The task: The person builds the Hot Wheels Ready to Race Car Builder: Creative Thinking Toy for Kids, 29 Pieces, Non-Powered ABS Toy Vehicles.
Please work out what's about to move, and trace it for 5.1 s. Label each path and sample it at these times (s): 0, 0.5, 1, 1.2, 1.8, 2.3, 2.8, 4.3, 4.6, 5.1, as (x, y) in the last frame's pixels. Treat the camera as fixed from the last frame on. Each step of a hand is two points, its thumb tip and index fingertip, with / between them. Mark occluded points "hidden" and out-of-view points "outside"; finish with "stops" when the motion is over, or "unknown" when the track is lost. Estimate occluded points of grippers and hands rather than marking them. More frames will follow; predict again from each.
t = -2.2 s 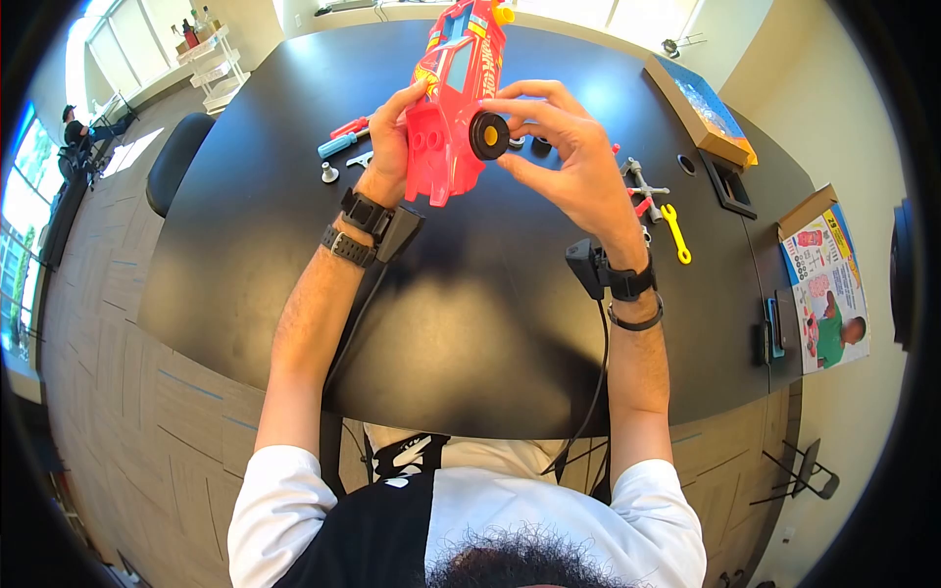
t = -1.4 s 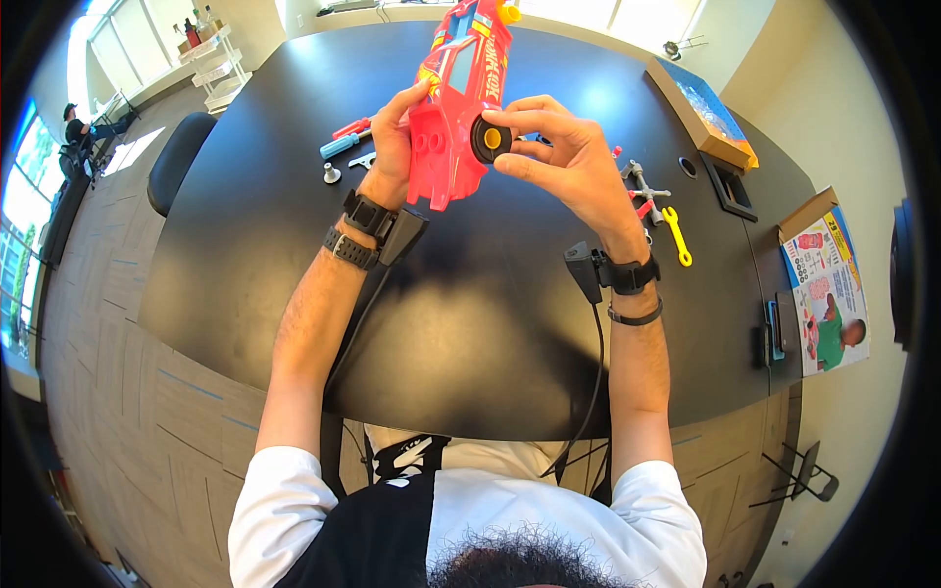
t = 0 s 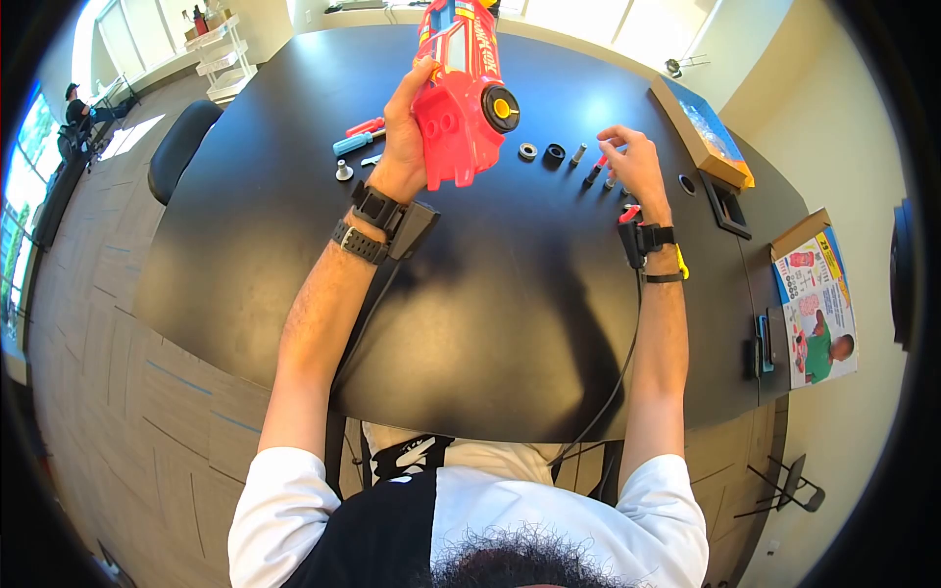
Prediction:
red toy car body with yellow underside: (457, 85) (458, 85) (460, 86) (464, 87) (469, 93) (477, 98) (478, 99) (481, 99) (475, 96) (457, 88)
black toy wheel: (500, 109) (501, 108) (504, 112) (506, 115) (514, 125) (523, 136) (524, 140) (522, 139) (519, 135) (505, 117)
black toy bolt: (591, 176) (583, 158) (566, 126) (545, 109) (535, 122) (537, 135) (536, 141) (536, 140) (530, 136) (512, 118)
left hand: (424, 52)/(468, 57) (425, 52)/(469, 57) (432, 56)/(473, 63) (438, 59)/(477, 65) (449, 67)/(481, 75) (462, 72)/(486, 76) (463, 73)/(486, 78) (468, 76)/(485, 79) (461, 74)/(480, 73) (435, 60)/(466, 61)
right hand: (604, 140)/(601, 134) (593, 184)/(587, 176) (570, 110)/(574, 106) (566, 109)/(571, 102) (539, 124)/(549, 119) (556, 118)/(555, 137) (559, 115)/(562, 145) (530, 142)/(547, 148) (560, 121)/(548, 165) (573, 130)/(574, 135)

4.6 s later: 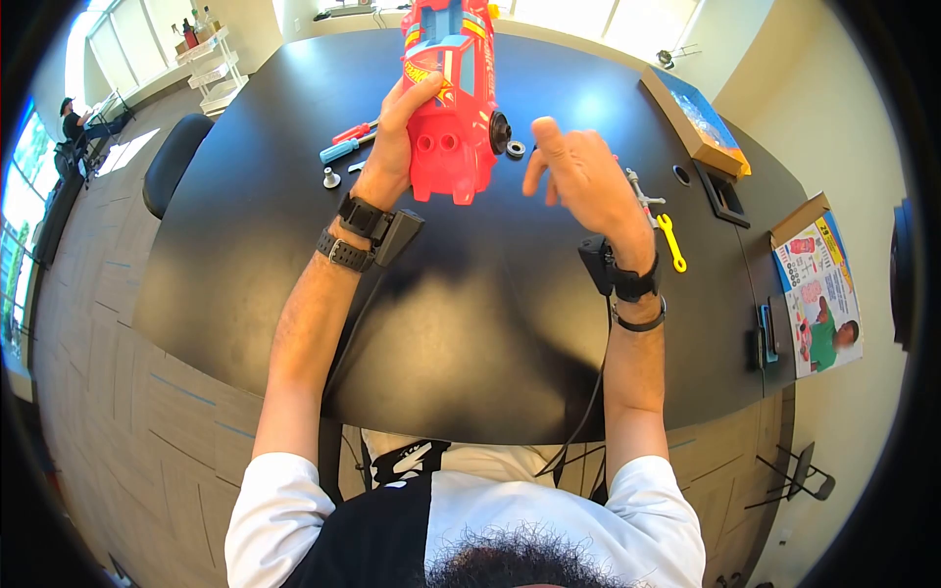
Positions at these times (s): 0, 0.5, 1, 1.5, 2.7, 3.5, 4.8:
red toy car body with yellow underside: (450, 96) (432, 88) (428, 90) (490, 128) (448, 99) (478, 120) (469, 114)
black toy wheel: (497, 132) (481, 115) (467, 118) (516, 192) (478, 140) (495, 176) (492, 161)
black toy bolt: (506, 132) (487, 115) (475, 118) (522, 194) (486, 139) (502, 180) (499, 161)
black toy wheel: (529, 152) (529, 152) (543, 173) (634, 64) outside (551, 35) (525, 23)
silver wheel hub ring: (515, 150) (515, 150) (515, 150) hidden (513, 150) (553, 51) (528, 39)
left hand: (433, 73)/(455, 72) (405, 61)/(440, 60) (389, 57)/(436, 53) (477, 111)/(494, 100) (409, 69)/(453, 71) (451, 88)/(490, 98) (441, 84)/(481, 92)
right hand: (534, 115)/(528, 160) (558, 125)/(560, 129) (548, 174)/(553, 167) (582, 78)/(586, 62) (514, 149)/(510, 141) (559, 67)/(562, 28) (591, 69)/(580, 75)

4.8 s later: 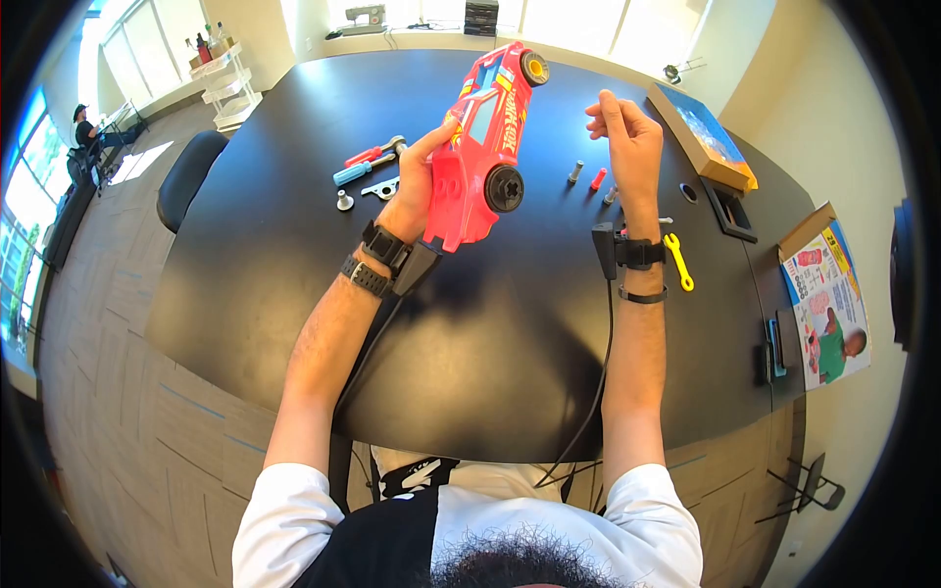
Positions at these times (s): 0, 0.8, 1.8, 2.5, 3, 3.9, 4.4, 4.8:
red toy car body with yellow underside: (481, 143) (472, 135) (495, 151) (496, 152) (499, 156) (473, 131) (467, 131) (464, 130)
black toy wheel: (503, 188) (499, 175) (525, 205) (526, 208) (526, 216) hidden hidden hidden
black toy bolt: (510, 188) (506, 176) (531, 207) (532, 210) (532, 218) hidden hidden hidden
black toy wheel: (532, 68) (518, 55) (554, 91) (560, 94) (566, 104) hidden hidden hidden
silver wheel hub ring: (537, 68) (522, 55) (560, 93) (565, 95) (571, 104) hidden hidden hidden
gray toy bolt: (575, 172) hidden (566, 94) (569, 95) (571, 103) hidden hidden hidden
chrome engine piece with two holes: (643, 269) (643, 269) (643, 269) (643, 269) (643, 269) (643, 269) (643, 269) (607, 222)
left hand: (454, 113)/(492, 120) (440, 105)/(479, 107) (484, 135)/(497, 125) (489, 137)/(501, 124) (494, 145)/(502, 129) (435, 83)/(475, 90) (437, 86)/(467, 89) (439, 89)/(466, 93)
right hand: (598, 95)/(587, 101) (551, 134)/(552, 128) (606, 80)/(584, 99) (590, 94)/(580, 96) (572, 104)/(578, 114) (513, 139)/(504, 132) (637, 243)/(659, 251) (602, 227)/(628, 232)

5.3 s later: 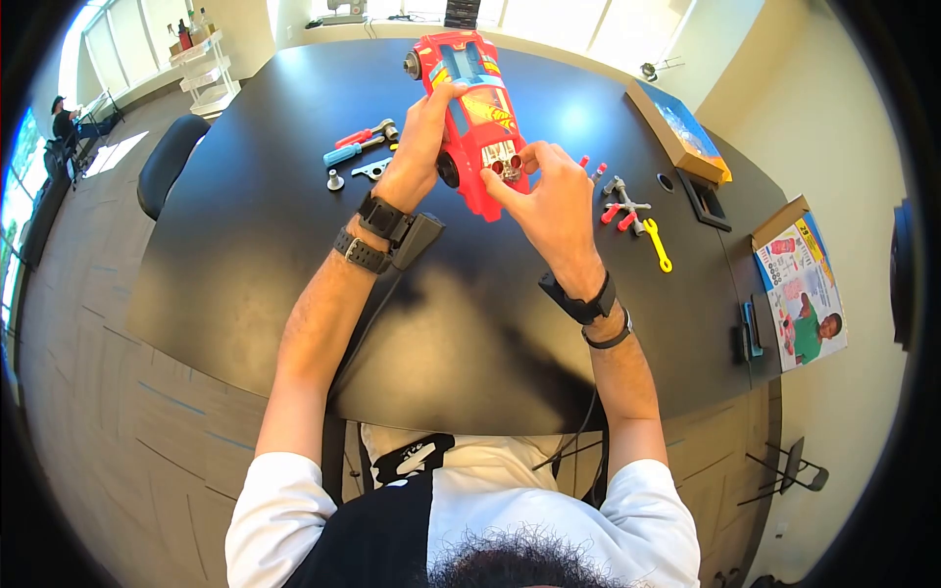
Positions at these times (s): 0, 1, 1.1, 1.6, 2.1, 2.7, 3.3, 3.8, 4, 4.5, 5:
chrome engine piece with two holes: (503, 162) (490, 147) (490, 147) (498, 162) (496, 164) (497, 168) (499, 175) (500, 175) (497, 173) (493, 173) (487, 156)
short red toy screw: (626, 222) (639, 214) (640, 214) (545, 155) (512, 169) (506, 178) (506, 184) (507, 184) (503, 180) (494, 170) (485, 161)
left hand: (459, 81)/(474, 89) (438, 68)/(454, 72) (439, 69)/(454, 72) (454, 79)/(470, 84) (457, 81)/(473, 91) (466, 85)/(475, 92) (473, 89)/(481, 94) (474, 87)/(483, 92) (476, 89)/(483, 92) (473, 87)/(479, 90) (440, 70)/(457, 80)
right hand: (489, 169)/(526, 161) (626, 235)/(630, 228) (629, 215)/(635, 209) (556, 162)/(551, 140) (504, 182)/(522, 174) (496, 184)/(520, 174) (492, 185)/(519, 177) (492, 182)/(516, 183) (497, 185)/(519, 185) (491, 183)/(511, 181) (610, 213)/(613, 208)

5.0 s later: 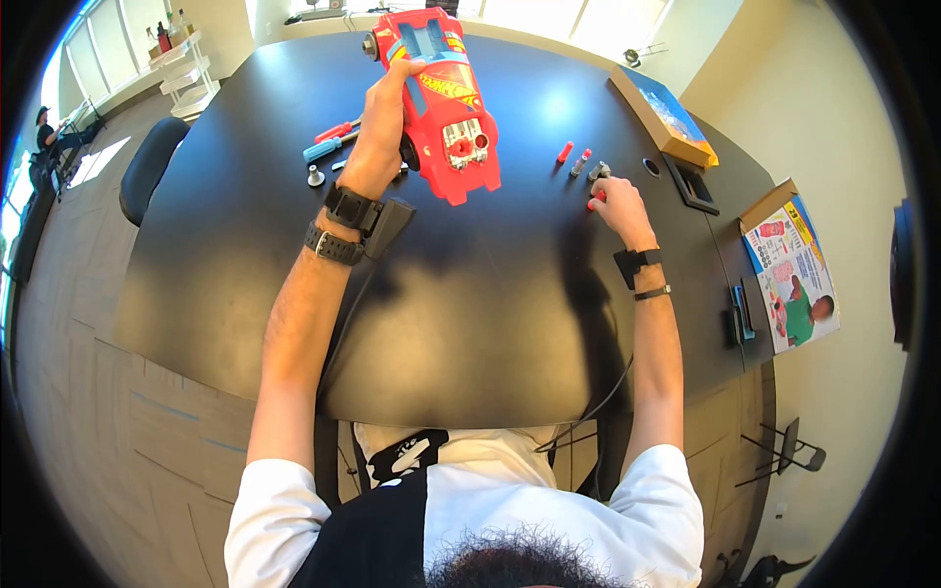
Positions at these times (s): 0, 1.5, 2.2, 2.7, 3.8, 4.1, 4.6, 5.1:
red toy car body with yellow underside: (438, 98) (447, 102) (447, 100) (448, 102) (456, 106) (457, 107) (462, 111) (466, 108)
chrome engine piece with two holes: (465, 143) (470, 151) (469, 153) (470, 154) (472, 163) (470, 165) (471, 167) (478, 166)
short red toy screw: (463, 147) (461, 159) (460, 160) (461, 161) (473, 171) stops
short red toy screw: (594, 203) (479, 161) (482, 157) (483, 159) (493, 167) (490, 169) (489, 173) (496, 169)
left hand: (414, 57)/(433, 67) (426, 59)/(442, 64) (430, 62)/(441, 67) (430, 61)/(442, 67) (444, 67)/(455, 73) (445, 68)/(455, 73) (449, 72)/(458, 77) (435, 55)/(466, 63)
right hand: (595, 199)/(598, 193) (479, 178)/(514, 154) (478, 193)/(512, 144) (473, 190)/(508, 139) (491, 174)/(511, 159) (491, 174)/(505, 160) (487, 180)/(508, 168) (499, 130)/(492, 129)

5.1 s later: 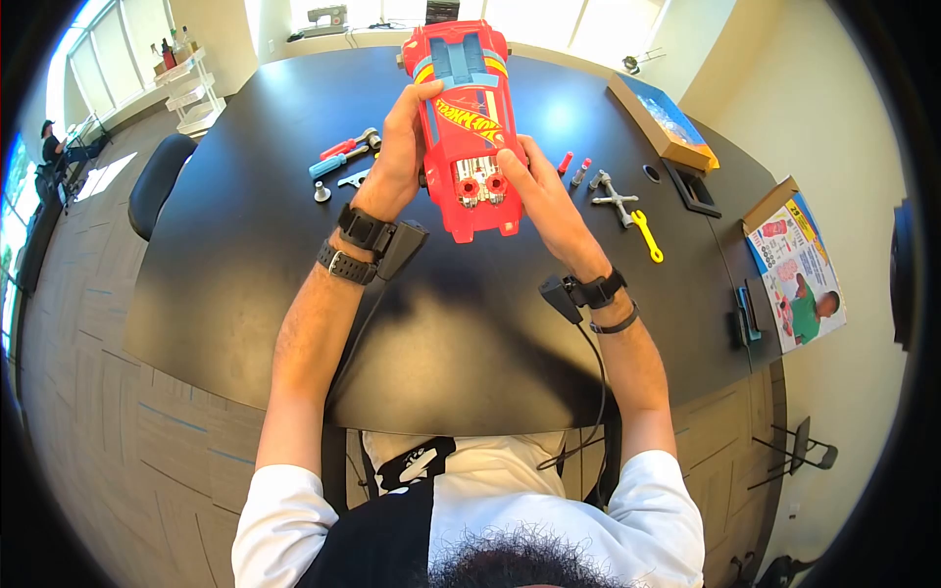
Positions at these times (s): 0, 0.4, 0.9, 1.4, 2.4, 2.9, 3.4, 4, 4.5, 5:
red toy car body with yellow underside: (466, 125) (495, 85) (508, 92) (473, 131) (443, 143) (481, 122) (506, 113) (452, 115) (492, 115) (490, 124)
black toy wheel: hidden hidden hidden hidden hidden hidden hidden (430, 177) (534, 152) (531, 157)
black toy wheel: hidden hidden hidden hidden hidden hidden hidden (390, 63) (519, 44) (509, 55)
chrome engine piece with two holes: (479, 181) (501, 130) (509, 129) (485, 169) (458, 193) (488, 166) (516, 150) hidden hidden hidden
short red toy screw: (468, 187) (491, 132) (499, 127) (476, 175) (448, 202) (478, 169) (508, 147) hidden hidden hidden
short red toy screw: (496, 184) (518, 135) (522, 132) (495, 168) (471, 196) (501, 168) (532, 150) hidden hidden hidden
chrome exhaust piece: hidden (399, 181) (404, 180) (440, 78) (437, 85) (486, 64) (517, 60) hidden hidden hidden
silver-blue spoiler piece with hole: (353, 179) (353, 179) (353, 179) (353, 179) (353, 179) (353, 179) (353, 179) (353, 179) (353, 179) (365, 146)
left hand: (434, 74)/(465, 81) (424, 115)/(416, 103) (400, 191)/(391, 171) (440, 95)/(427, 62) (432, 79)/(429, 70) (369, 95)/(352, 86) (375, 162)/(362, 159) (469, 106)/(463, 91) (369, 152)/(358, 146) (373, 154)/(365, 145)
right hand: (498, 145)/(492, 144) (535, 94)/(509, 95) (544, 99)/(521, 97) (495, 131)/(489, 130) (472, 151)/(462, 142) (502, 127)/(488, 120) (533, 115)/(510, 110) (520, 100)/(465, 115) (513, 123)/(499, 113) (512, 129)/(496, 122)

